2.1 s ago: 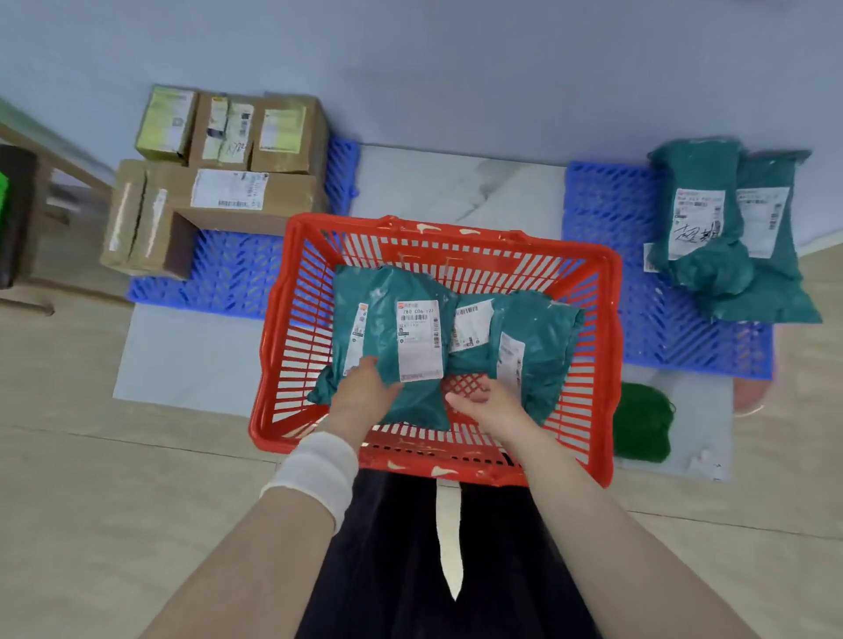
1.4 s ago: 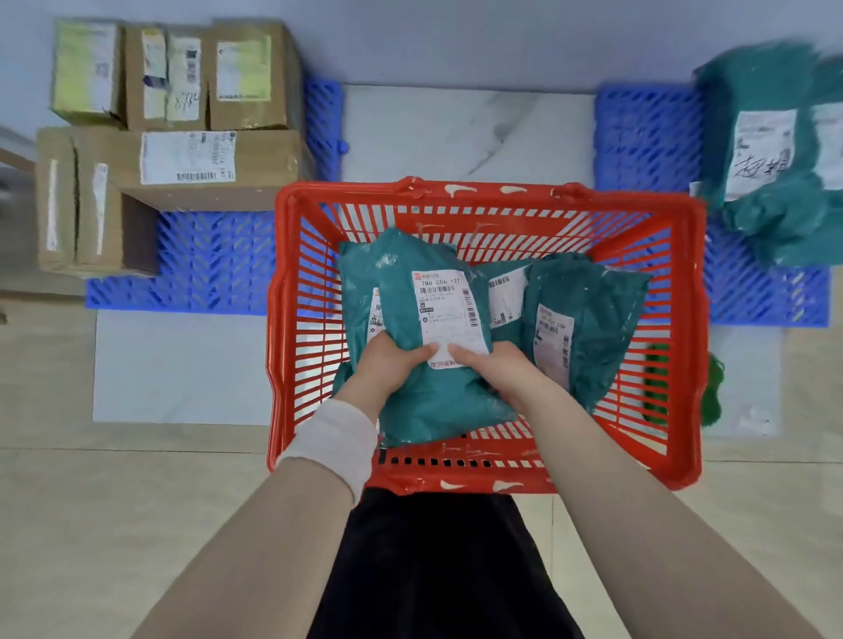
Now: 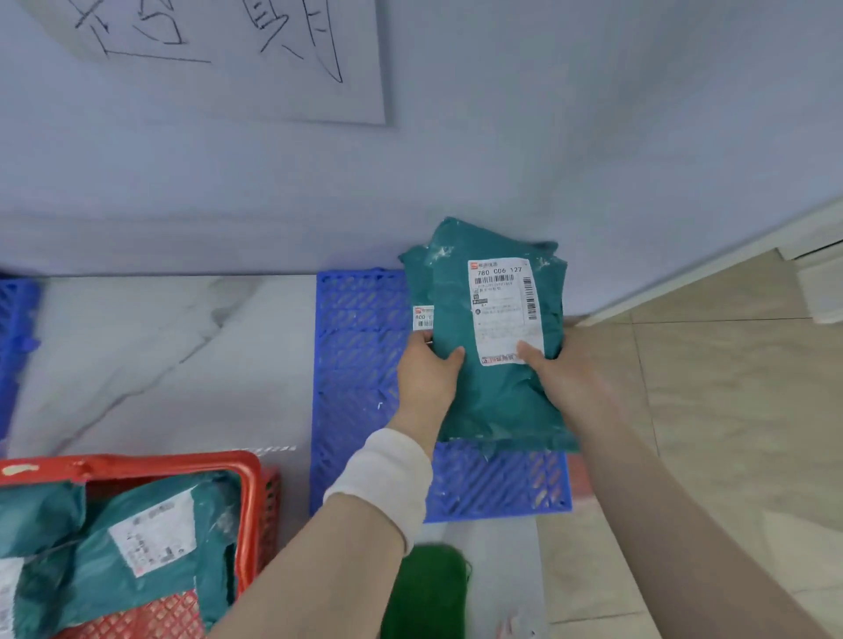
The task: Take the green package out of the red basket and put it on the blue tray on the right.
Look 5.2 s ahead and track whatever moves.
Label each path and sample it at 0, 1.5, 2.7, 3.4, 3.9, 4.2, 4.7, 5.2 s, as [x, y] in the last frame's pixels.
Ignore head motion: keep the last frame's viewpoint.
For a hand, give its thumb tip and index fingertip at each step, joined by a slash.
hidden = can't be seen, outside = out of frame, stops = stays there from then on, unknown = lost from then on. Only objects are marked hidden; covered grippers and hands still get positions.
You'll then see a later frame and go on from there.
green plastic package with white label: [501, 329] [513, 302] stops
green plastic package with white label: [46, 542] [46, 542] [41, 601] outside [386, 438] [371, 337] [366, 326] [348, 323]
left hand: [457, 348]/[437, 336] outside/[78, 611] outside outside [342, 473]/[328, 448] [346, 355]/[341, 353] [350, 349]/[341, 346] [270, 382]/[265, 364]
right hand: [517, 341]/[525, 336] outside/[180, 619] outside/[5, 628] outside [403, 501]/[418, 483] [395, 361]/[402, 356] [392, 341]/[394, 364] [337, 433]/[360, 416]

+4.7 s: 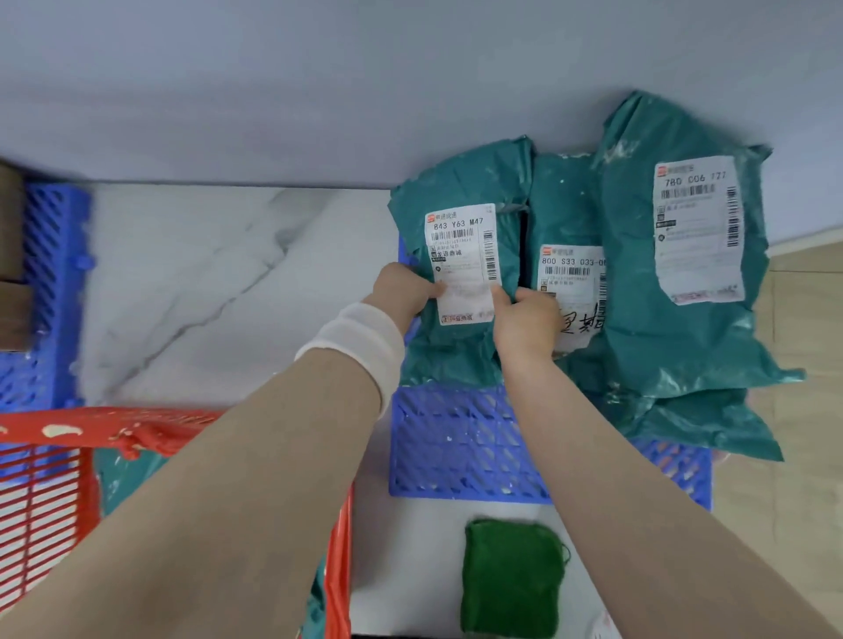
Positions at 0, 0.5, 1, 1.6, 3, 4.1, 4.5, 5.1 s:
green plastic package with white label: [464, 264] [441, 268] stops
green plastic package with white label: [305, 575] [305, 575] [305, 575] [311, 531] outside [578, 231] [552, 255] [552, 255]
left hand: [443, 292]/[429, 286] [367, 356]/[358, 325] [158, 633]/[171, 589] [266, 560]/[276, 540] outside/[497, 628] [521, 265]/[461, 251] [442, 407]/[406, 364] outside/[106, 580]
right hand: [500, 286]/[505, 319] [460, 434]/[487, 405] outside [257, 590]/[346, 588] outside [604, 265]/[649, 269] [520, 416]/[569, 389] outside/[172, 635]

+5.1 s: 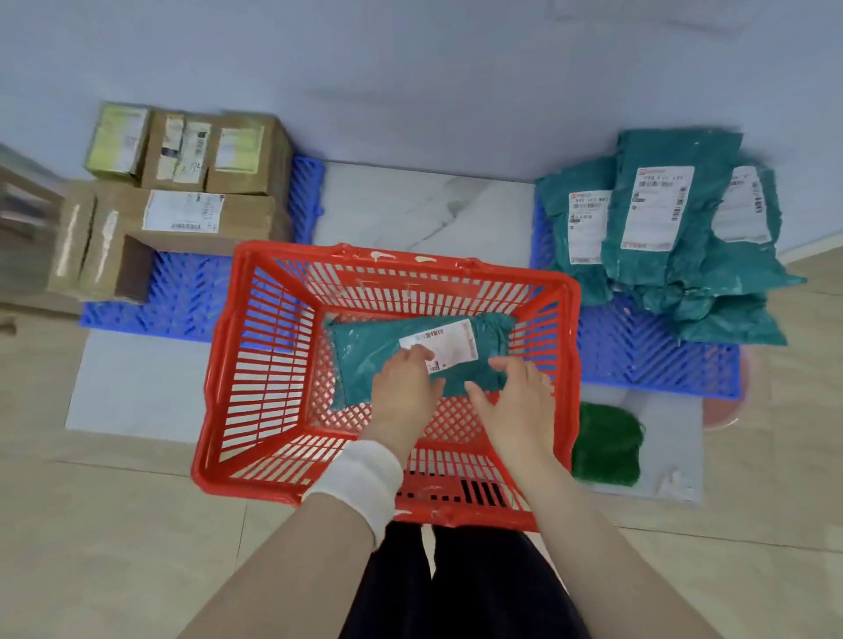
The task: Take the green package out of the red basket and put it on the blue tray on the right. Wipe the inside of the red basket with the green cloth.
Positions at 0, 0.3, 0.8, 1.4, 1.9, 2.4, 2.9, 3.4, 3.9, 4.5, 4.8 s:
long green plastic package with white label: [415, 352] [415, 352] [422, 358] [463, 363] [763, 372] [703, 376] [653, 343] [668, 351] stops
green cloth: [609, 444] [609, 444] [609, 444] [609, 444] [609, 444] [609, 444] [609, 444] [609, 444] [605, 441] [707, 502] [722, 526]
left hand: [437, 376]/[427, 351] [385, 377]/[345, 370] [376, 355]/[346, 371] [380, 360]/[356, 338] [696, 357]/[635, 316] [649, 364]/[601, 354] [606, 323]/[559, 320] [619, 346]/[571, 325] [581, 433]/[558, 426] [675, 475]/[667, 471] [682, 480]/[684, 473]
right hand: [469, 381]/[492, 360] [454, 382]/[461, 397] [466, 377]/[463, 385] [546, 411]/[544, 424] [820, 432]/[814, 431] [786, 390]/[770, 402] [708, 354]/[700, 371] [720, 377]/[707, 398] [612, 445]/[634, 451] [718, 499]/[698, 479] [766, 498]/[701, 473]

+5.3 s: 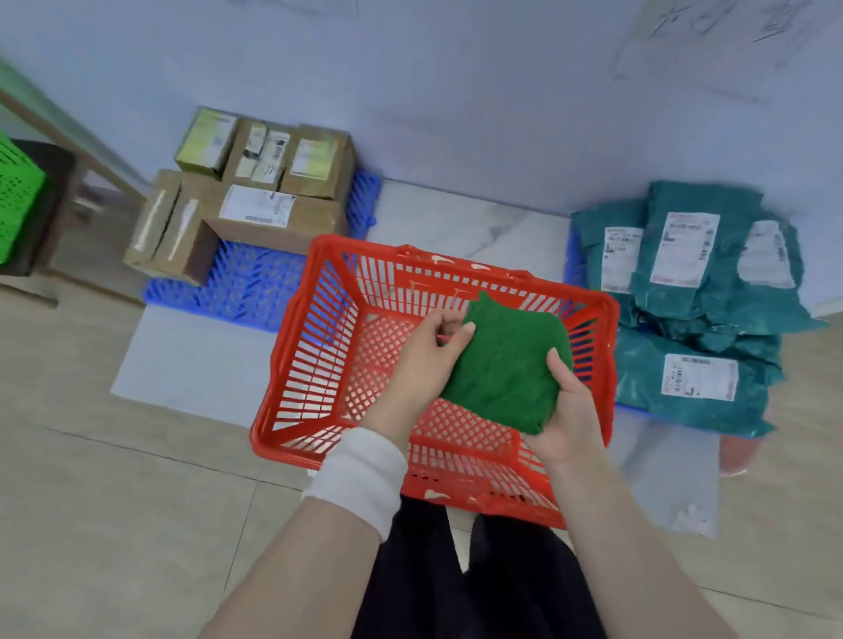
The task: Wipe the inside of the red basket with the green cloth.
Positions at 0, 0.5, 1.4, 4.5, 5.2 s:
green cloth: [507, 362] [462, 235] [448, 269] [491, 315] [463, 305]
red plastic basket: [435, 375] [435, 375] [431, 363] [438, 358] [442, 356]
left hand: [470, 327]/[473, 326] [397, 223]/[400, 229] [395, 230]/[392, 248] stops
right hand: [542, 349]/[509, 337] [445, 267]/[435, 236] [437, 227]/[445, 253] [484, 317]/[494, 309] [457, 308]/[461, 304]

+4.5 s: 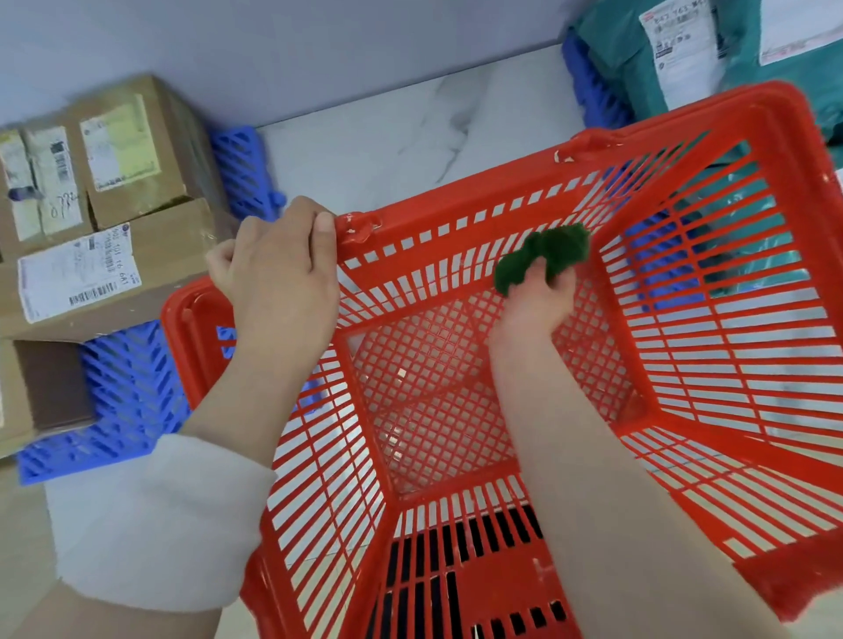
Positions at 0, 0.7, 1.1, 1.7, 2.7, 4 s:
green cloth: [540, 256] [484, 261] [464, 246] [409, 203] [349, 193] [622, 123]
red plastic basket: [507, 389] [518, 380] [511, 378] [503, 383] [483, 413] [538, 362]
left hand: [310, 203]/[321, 224] [310, 208]/[326, 228] [315, 208]/[330, 228] [311, 208]/[331, 243] [264, 230]/[280, 259] [468, 169]/[462, 149]
right hand: [529, 264]/[539, 242] [479, 272]/[479, 261] unknown

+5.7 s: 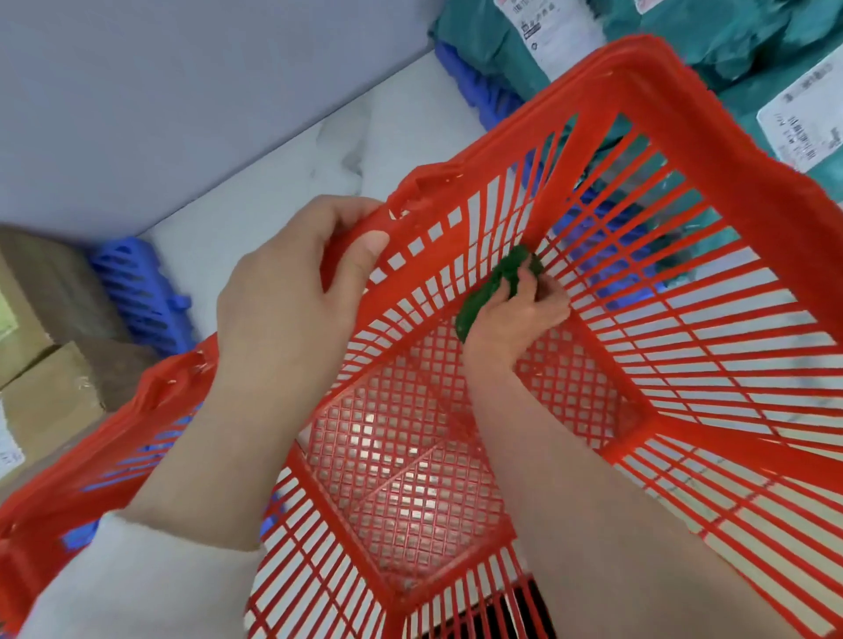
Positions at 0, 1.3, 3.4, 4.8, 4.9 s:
green cloth: [494, 290] [462, 354] [338, 440] [482, 424] [460, 381]
red plastic basket: [468, 408] [458, 432] stops
left hand: [382, 220]/[388, 197] [328, 398]/[323, 355] [415, 528]/[350, 476] [446, 476]/[378, 414] [447, 477]/[379, 415]
right hand: [517, 281]/[530, 269] [482, 343]/[468, 307] [348, 446]/[318, 431] [496, 436]/[483, 424] [475, 390]/[454, 380]

